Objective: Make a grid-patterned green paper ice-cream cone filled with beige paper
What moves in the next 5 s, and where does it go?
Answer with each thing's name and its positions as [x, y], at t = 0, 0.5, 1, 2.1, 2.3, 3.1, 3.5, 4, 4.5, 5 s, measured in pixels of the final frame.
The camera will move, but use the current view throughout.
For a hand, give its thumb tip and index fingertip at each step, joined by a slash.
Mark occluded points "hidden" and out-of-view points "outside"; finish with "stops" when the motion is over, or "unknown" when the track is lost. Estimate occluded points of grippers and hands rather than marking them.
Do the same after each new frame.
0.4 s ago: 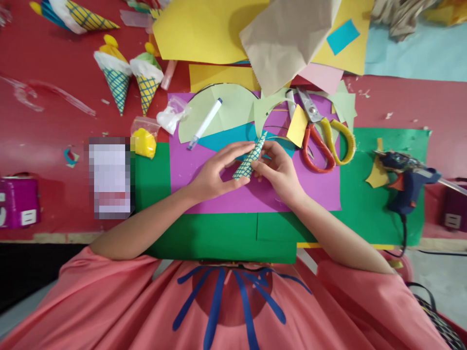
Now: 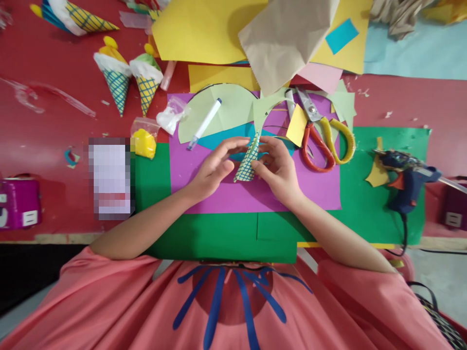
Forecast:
left hand: [232, 168]/[248, 142] [244, 169]/[249, 138] [245, 167]/[252, 139] [237, 154]/[251, 139] [236, 153]/[251, 140] [238, 156]/[251, 139] [239, 157]/[249, 140] [235, 149]/[243, 143] [226, 145]/[232, 139] [230, 149]/[234, 145]
right hand: [251, 162]/[256, 142] [251, 164]/[247, 146] [251, 168]/[241, 153] [252, 172]/[238, 155] [251, 172]/[238, 156] [252, 173]/[237, 155] [252, 173]/[237, 157] [261, 162]/[258, 156] [254, 160]/[258, 171] [253, 162]/[259, 173]

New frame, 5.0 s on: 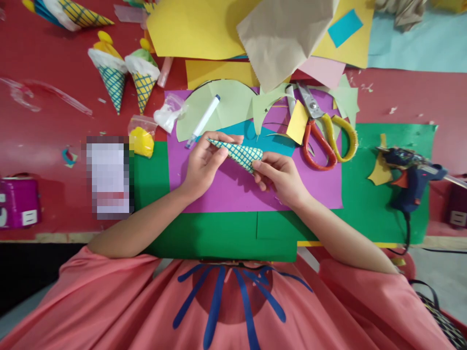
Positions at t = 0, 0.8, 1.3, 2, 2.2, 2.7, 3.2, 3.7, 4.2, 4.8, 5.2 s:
grid-patterned green paper cone: [242, 155] [242, 156] [243, 157] [242, 156] [240, 153] [245, 152] [248, 153] [247, 151] [249, 150] [258, 149] [259, 150]
left hand: [229, 147]/[232, 142] [241, 162]/[233, 144] [242, 165]/[236, 147] [240, 161]/[232, 144] [238, 160]/[230, 143] [242, 168]/[230, 150] [243, 168]/[236, 149] [241, 161]/[242, 146] [237, 153]/[239, 143] [239, 163]/[239, 143] [235, 160]/[239, 149]
right hand: [252, 161]/[259, 172] [251, 163]/[255, 175] [254, 157]/[253, 176] [256, 159]/[249, 171] [246, 171]/[243, 164] [251, 166]/[255, 167] [254, 163]/[254, 165] [258, 159]/[258, 160] [266, 151]/[265, 162] [260, 156]/[259, 156] [261, 154]/[261, 157]

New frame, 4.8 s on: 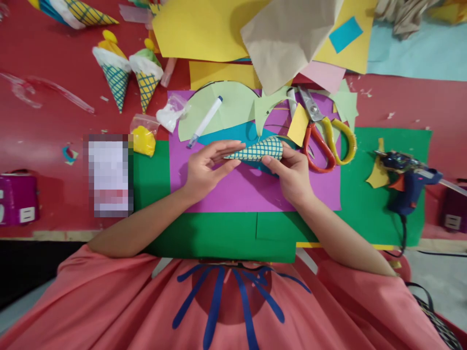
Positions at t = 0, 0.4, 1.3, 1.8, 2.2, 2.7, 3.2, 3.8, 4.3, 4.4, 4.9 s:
grid-patterned green paper cone: [260, 151] [260, 151] [261, 152] [263, 150] [263, 150] [266, 145] [253, 154] [246, 147] [251, 145] [256, 151] [253, 159]
left hand: [240, 164]/[241, 144] [237, 161]/[241, 150] [238, 160]/[240, 156] [236, 155]/[232, 152] [233, 150]/[227, 150] [208, 129]/[208, 140] [240, 164]/[242, 142] [233, 149]/[238, 138] [238, 157]/[241, 137] [240, 162]/[245, 143] [244, 168]/[248, 153]
right hand: [261, 157]/[261, 157] [262, 156]/[262, 158] [259, 159]/[259, 158] [263, 155]/[264, 154] [264, 155]/[264, 155] [273, 149]/[270, 158] [266, 157]/[264, 168] [278, 143]/[277, 153] [265, 159]/[260, 148] [256, 169]/[250, 161] [250, 173]/[244, 178]

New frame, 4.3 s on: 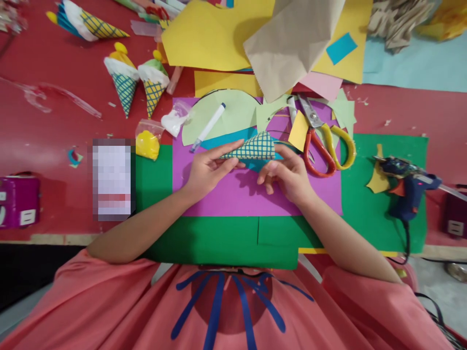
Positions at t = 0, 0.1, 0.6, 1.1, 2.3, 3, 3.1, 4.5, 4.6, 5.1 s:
grid-patterned green paper cone: [253, 149] [258, 155] [255, 163] [257, 161] [267, 147] [258, 158] stops
left hand: [240, 160]/[244, 142] [242, 166]/[247, 148] [246, 171]/[250, 157] [246, 167]/[251, 156] [236, 157]/[236, 167] [249, 170]/[237, 174] [248, 169]/[235, 176] [257, 200]/[263, 168] [257, 200]/[262, 168] [252, 187]/[267, 156]
right hand: [267, 163]/[262, 152] [258, 172]/[253, 164] [252, 176]/[246, 182] [256, 170]/[248, 185] [266, 158]/[265, 162] [256, 166]/[258, 170] [256, 165]/[258, 169] [271, 153]/[273, 151] [269, 158]/[266, 156] [273, 161]/[262, 159]

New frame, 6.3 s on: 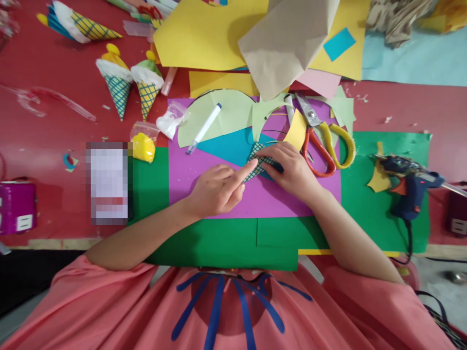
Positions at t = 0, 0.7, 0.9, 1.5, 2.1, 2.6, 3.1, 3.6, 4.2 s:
grid-patterned green paper cone: [254, 161] [248, 162] [250, 162] [253, 167] [233, 177] [234, 179] [238, 183] stops
left hand: [242, 185]/[260, 159] [249, 182]/[243, 146] [245, 178]/[246, 147] [244, 177]/[246, 157] [227, 173]/[233, 168] [225, 170]/[229, 171] [227, 173]/[232, 173] [226, 174]/[231, 172] [224, 177]/[231, 176]
right hand: [265, 161]/[257, 154] [264, 160]/[267, 150] [261, 162]/[264, 160] [268, 165]/[267, 173] [240, 203]/[233, 191] [251, 186]/[242, 188] [248, 190]/[256, 203] [245, 197]/[239, 196] [239, 208]/[244, 206]

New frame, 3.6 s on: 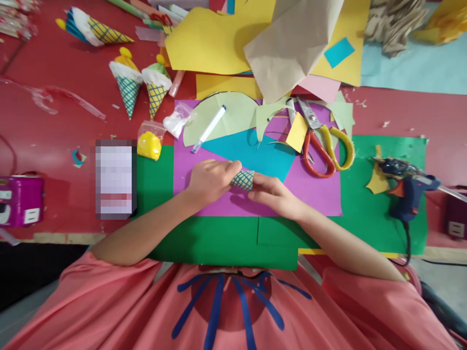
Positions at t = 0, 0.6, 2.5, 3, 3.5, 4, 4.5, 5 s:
grid-patterned green paper cone: [241, 179] [241, 182] [228, 149] stops
beige tissue paper roll: [296, 32] [296, 32] hidden [326, 154] [324, 186] [307, 192] [304, 193] [293, 196]
left hand: [229, 173]/[234, 171] [228, 175]/[234, 175] [236, 161]/[244, 155] [255, 195]/[274, 189] [253, 192]/[270, 191] [259, 199]/[272, 181] [235, 183]/[233, 192] [183, 187]/[193, 187]
right hand: [248, 195]/[242, 194] [242, 205]/[247, 204] unknown

